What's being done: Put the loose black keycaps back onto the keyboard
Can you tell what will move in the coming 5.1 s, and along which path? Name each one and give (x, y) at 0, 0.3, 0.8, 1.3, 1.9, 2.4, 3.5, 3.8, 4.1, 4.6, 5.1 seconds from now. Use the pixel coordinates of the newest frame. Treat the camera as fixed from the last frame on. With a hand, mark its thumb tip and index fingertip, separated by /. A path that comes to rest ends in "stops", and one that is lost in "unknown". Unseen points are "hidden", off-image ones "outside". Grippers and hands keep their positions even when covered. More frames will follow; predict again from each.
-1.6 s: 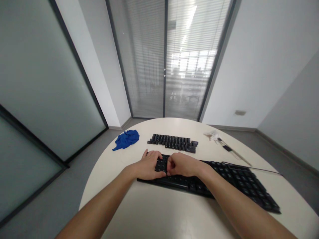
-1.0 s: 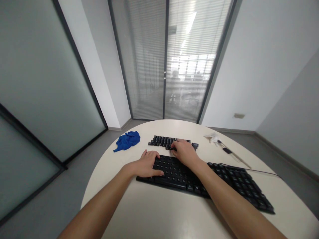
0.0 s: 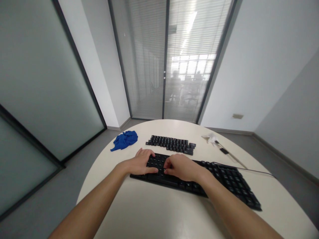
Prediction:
black keyboard: (193, 177) (193, 176) (192, 175) (191, 174) (192, 175) (191, 175) (187, 176) stops
small black keycap: hidden hidden hidden hidden hidden hidden (163, 149) (163, 150) (163, 161) (163, 173) (163, 173)
left hand: (157, 171)/(154, 159) (157, 182)/(156, 159) (157, 185)/(157, 159) (159, 170)/(157, 158) (162, 171)/(158, 159) (161, 172)/(157, 159) stops
right hand: (166, 171)/(166, 172) (166, 172)/(166, 173) (165, 172)/(164, 172) (167, 168)/(164, 171) (166, 169)/(164, 172) (168, 159)/(165, 160) (166, 151)/(162, 150) (166, 151)/(162, 150) (167, 163)/(159, 160) (166, 174)/(162, 173) (165, 175)/(162, 173)

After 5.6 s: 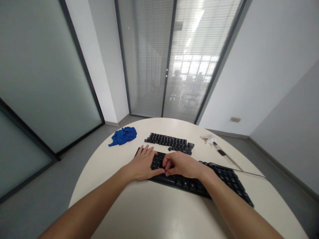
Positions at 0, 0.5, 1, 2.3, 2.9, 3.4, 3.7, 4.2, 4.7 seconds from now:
small black keycap: (170, 149) (170, 149) (170, 148) (169, 168) (168, 171) (168, 172) (167, 171) (170, 170) (170, 171)
left hand: (164, 171)/(158, 156) (164, 172)/(158, 155) (164, 170)/(158, 155) (162, 184)/(161, 154) (163, 185)/(162, 152) (164, 173)/(163, 152) (163, 172)/(162, 152) (168, 170)/(162, 153) (167, 170)/(162, 152)
right hand: (167, 175)/(164, 170) (170, 173)/(166, 168) (175, 150)/(170, 146) (172, 171)/(168, 169) (171, 173)/(169, 171) (173, 173)/(170, 173) (171, 172)/(169, 172) (170, 172)/(172, 173) (173, 173)/(172, 173)

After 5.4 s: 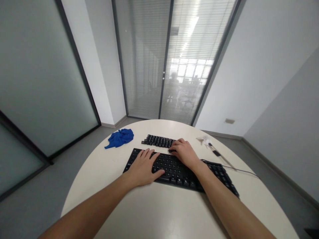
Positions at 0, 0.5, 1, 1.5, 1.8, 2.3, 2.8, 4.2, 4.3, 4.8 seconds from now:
small black keycap: (170, 151) (169, 151) (169, 171) (168, 172) (169, 172) (168, 172) (169, 172) hidden hidden hidden
right hand: (173, 152)/(170, 150) (171, 150)/(169, 149) (172, 173)/(168, 171) (171, 173)/(169, 173) (172, 173)/(169, 173) (172, 173)/(169, 172) (172, 174)/(169, 172) (187, 148)/(185, 147) (183, 150)/(181, 148) (179, 151)/(176, 150)

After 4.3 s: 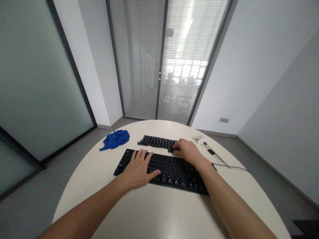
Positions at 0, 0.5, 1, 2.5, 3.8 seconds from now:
small black keycap: (170, 150) (169, 152) (165, 171) (165, 172) hidden
right hand: (176, 151)/(174, 148) (172, 152)/(170, 151) (169, 173)/(166, 171) (169, 175)/(168, 174) (176, 153)/(175, 150)

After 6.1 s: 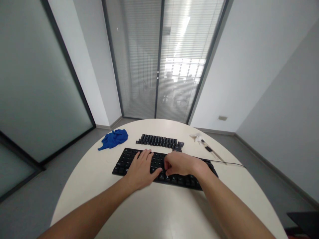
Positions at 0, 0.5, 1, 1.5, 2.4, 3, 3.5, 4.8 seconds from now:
long black Shift keycap: hidden hidden (175, 151) (175, 151) (174, 161) (172, 172) stops
left hand: (160, 168)/(154, 155) (160, 169)/(156, 154) (164, 182)/(168, 176) (164, 181)/(168, 177) (161, 183)/(168, 173) (161, 183)/(168, 169) (161, 183)/(171, 172) (162, 185)/(170, 174)
right hand: (169, 175)/(167, 171) (173, 171)/(172, 171) (187, 154)/(186, 152) (179, 154)/(178, 150) (179, 166)/(179, 166) (176, 176)/(175, 172) (177, 179)/(174, 173) (180, 147)/(179, 145)

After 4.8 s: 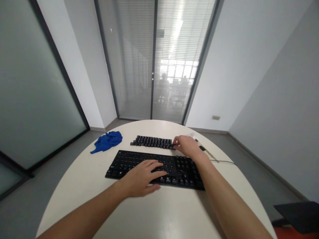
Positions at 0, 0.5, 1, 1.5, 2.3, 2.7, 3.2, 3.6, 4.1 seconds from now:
wide black Enter keycap: (173, 147) (173, 147) (170, 164) (169, 167) stops
small black keycap: hidden hidden hidden hidden (168, 147) (168, 147) (168, 147) (169, 147) (163, 163)
left hand: (158, 187)/(167, 174) (158, 186)/(166, 173) (158, 178)/(164, 167) (159, 180)/(165, 166) (161, 188)/(168, 169) (162, 187)/(168, 170) (158, 178)/(157, 158) stops
right hand: (176, 146)/(175, 144) (176, 150)/(175, 148) (173, 167)/(171, 164) (173, 172)/(171, 167) (175, 171)/(172, 158) (176, 170)/(174, 157) (171, 148)/(169, 145) (171, 149)/(170, 148) (166, 166)/(165, 163)

